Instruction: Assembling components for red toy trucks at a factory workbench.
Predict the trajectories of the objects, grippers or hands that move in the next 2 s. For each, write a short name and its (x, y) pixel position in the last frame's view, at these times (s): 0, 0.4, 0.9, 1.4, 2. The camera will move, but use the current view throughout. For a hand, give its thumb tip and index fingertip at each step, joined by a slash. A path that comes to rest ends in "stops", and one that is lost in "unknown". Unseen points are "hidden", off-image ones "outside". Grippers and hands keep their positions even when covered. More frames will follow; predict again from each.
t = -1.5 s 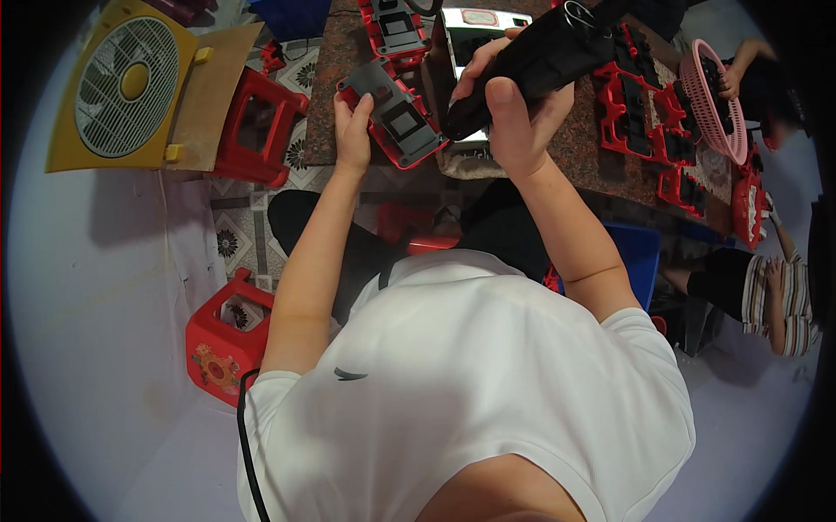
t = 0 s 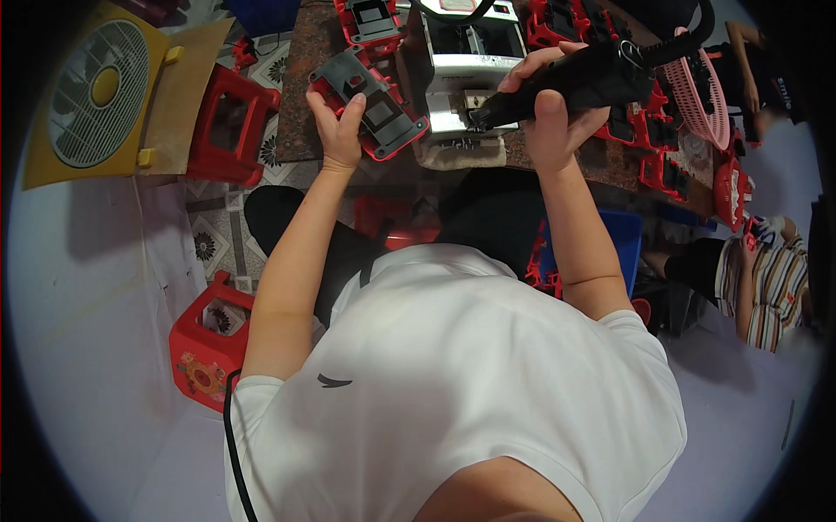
black electric screwdriver: (564, 84) (532, 65) (443, 80) (505, 56) (526, 41)
right hand: (538, 88)/(559, 41) (533, 58)/(516, 14) (388, 133)/(402, 39) (460, 57)/(477, 10) (530, 1)/outside

